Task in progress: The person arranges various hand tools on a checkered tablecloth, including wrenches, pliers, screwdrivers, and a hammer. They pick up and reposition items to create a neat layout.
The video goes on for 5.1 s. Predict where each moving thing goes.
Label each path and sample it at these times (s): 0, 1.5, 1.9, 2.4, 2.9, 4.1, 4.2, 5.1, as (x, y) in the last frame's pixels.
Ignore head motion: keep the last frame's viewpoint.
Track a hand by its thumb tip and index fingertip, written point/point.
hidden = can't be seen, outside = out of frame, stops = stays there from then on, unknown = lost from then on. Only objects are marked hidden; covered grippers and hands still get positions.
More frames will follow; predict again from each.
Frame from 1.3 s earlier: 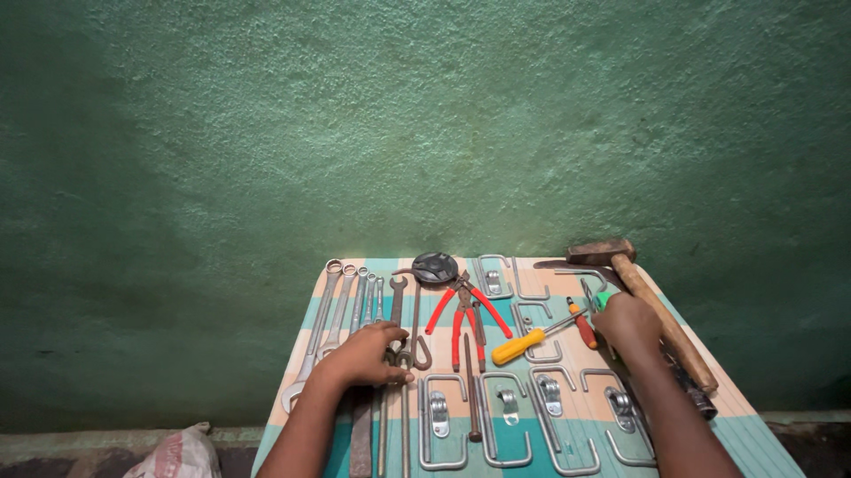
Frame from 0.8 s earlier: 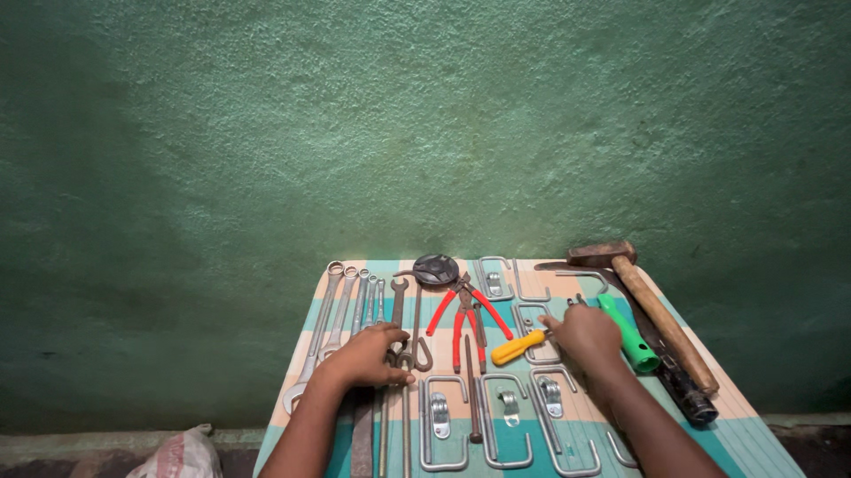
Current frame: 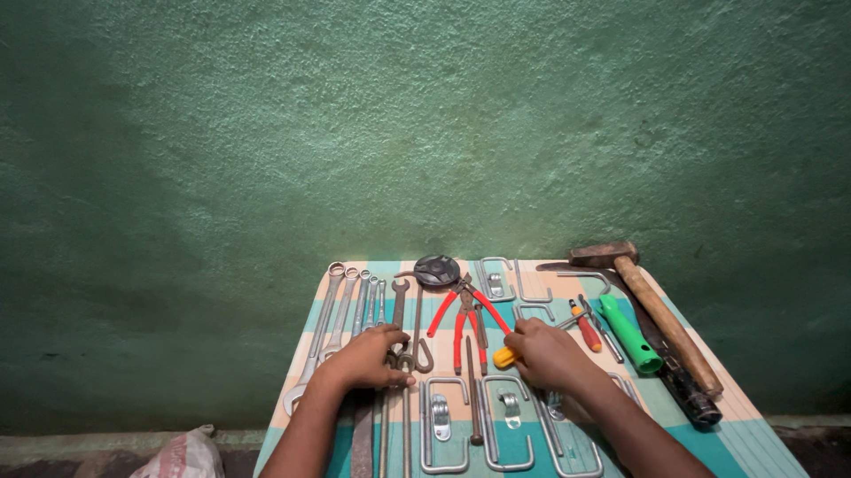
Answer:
yellow-handled screwdriver: (537, 341) (571, 319) (564, 316) hidden hidden (575, 317) stops
left hand: (408, 386)/(405, 338) (407, 386)/(405, 339) (408, 387)/(405, 339) (409, 386)/(405, 341) (406, 388)/(402, 340) (524, 317)/(495, 285) stops
right hand: (516, 361)/(514, 349) (581, 334)/(581, 329) (572, 326)/(574, 324) (549, 302)/(555, 297) (519, 298)/(536, 293) (527, 295)/(529, 293) (527, 293)/(530, 291) (539, 276)/(541, 273)

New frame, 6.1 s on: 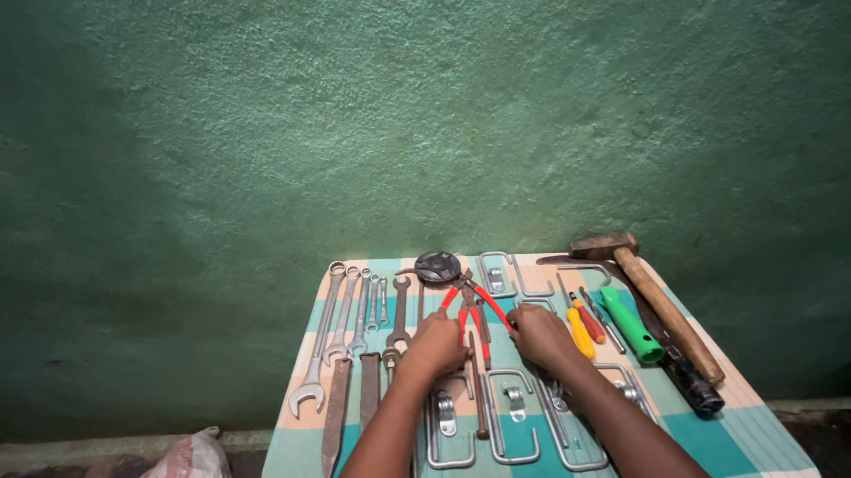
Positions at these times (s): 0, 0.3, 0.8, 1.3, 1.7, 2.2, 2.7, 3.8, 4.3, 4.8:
left hand: (469, 355)/(456, 339) (476, 352)/(461, 330) (476, 352)/(461, 328) (475, 351)/(461, 329) (474, 349)/(470, 312) (475, 346)/(477, 318) (474, 343)/(479, 318) (462, 345)/(455, 333) (475, 346)/(457, 334) (475, 347)/(459, 328)
right hand: (512, 334)/(513, 325) (513, 335)/(516, 328) (508, 341)/(492, 329) (513, 343)/(495, 334) (507, 340)/(496, 331) (507, 340)/(486, 320) (512, 332)/(504, 319) (523, 334)/(511, 325) (521, 334)/(506, 322) (518, 336)/(509, 333)

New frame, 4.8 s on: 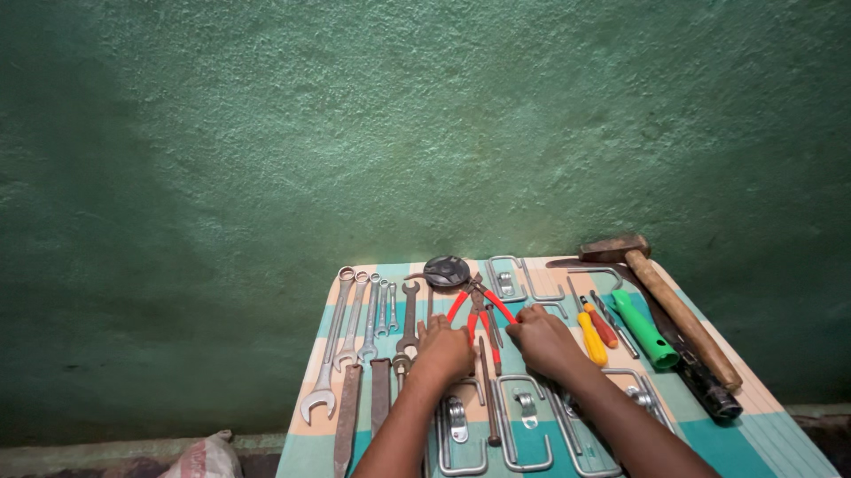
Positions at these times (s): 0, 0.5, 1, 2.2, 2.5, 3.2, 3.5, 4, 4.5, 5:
long rusty nail: (488, 389) (488, 389) (489, 391) (492, 411) stops
left hand: (480, 352)/(463, 333) (486, 358)/(462, 327) (485, 366)/(479, 338) (485, 379)/(479, 347) (484, 379)/(480, 348) (440, 338)/(441, 331) (440, 336)/(444, 331) (441, 335)/(444, 331) (440, 332)/(443, 330) (464, 335)/(456, 328)

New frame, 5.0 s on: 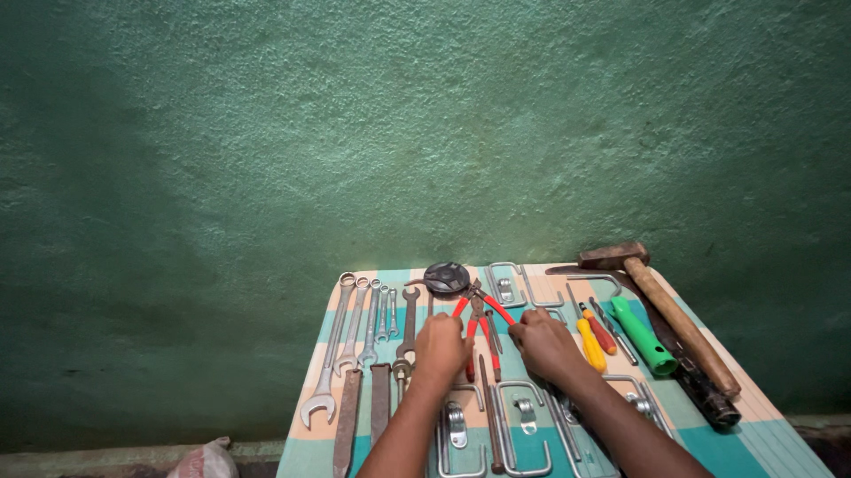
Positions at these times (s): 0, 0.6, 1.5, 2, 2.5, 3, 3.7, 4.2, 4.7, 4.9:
left hand: (464, 339)/(456, 332) (454, 340)/(451, 336) (454, 329)/(444, 322) (420, 339)/(417, 334) (415, 333)/(413, 330) (429, 338)/(412, 330) (420, 335)/(414, 332) (424, 333)/(411, 330) (415, 338)/(407, 334) (428, 338)/(414, 337)

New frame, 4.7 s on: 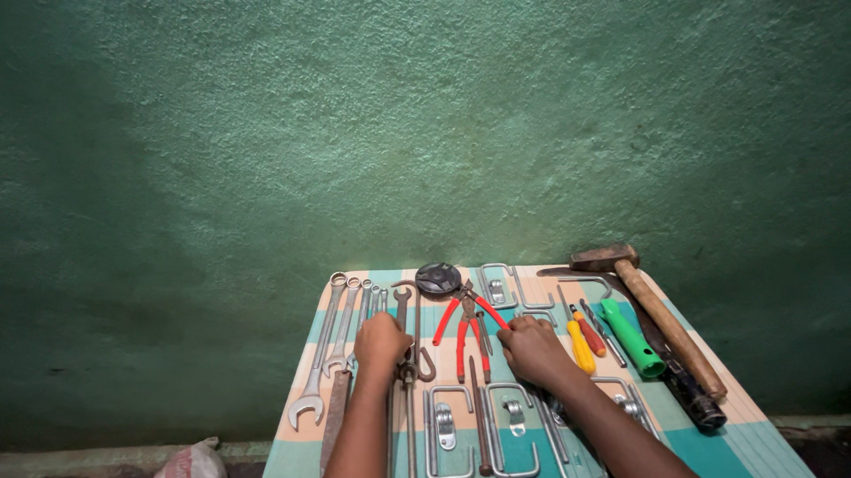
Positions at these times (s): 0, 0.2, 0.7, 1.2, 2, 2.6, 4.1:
left hand: (406, 339)/(399, 335) (420, 339)/(405, 338) (425, 346)/(408, 344) (415, 342)/(409, 338) (394, 335)/(385, 333) (400, 338)/(394, 334) (373, 332)/(375, 329)

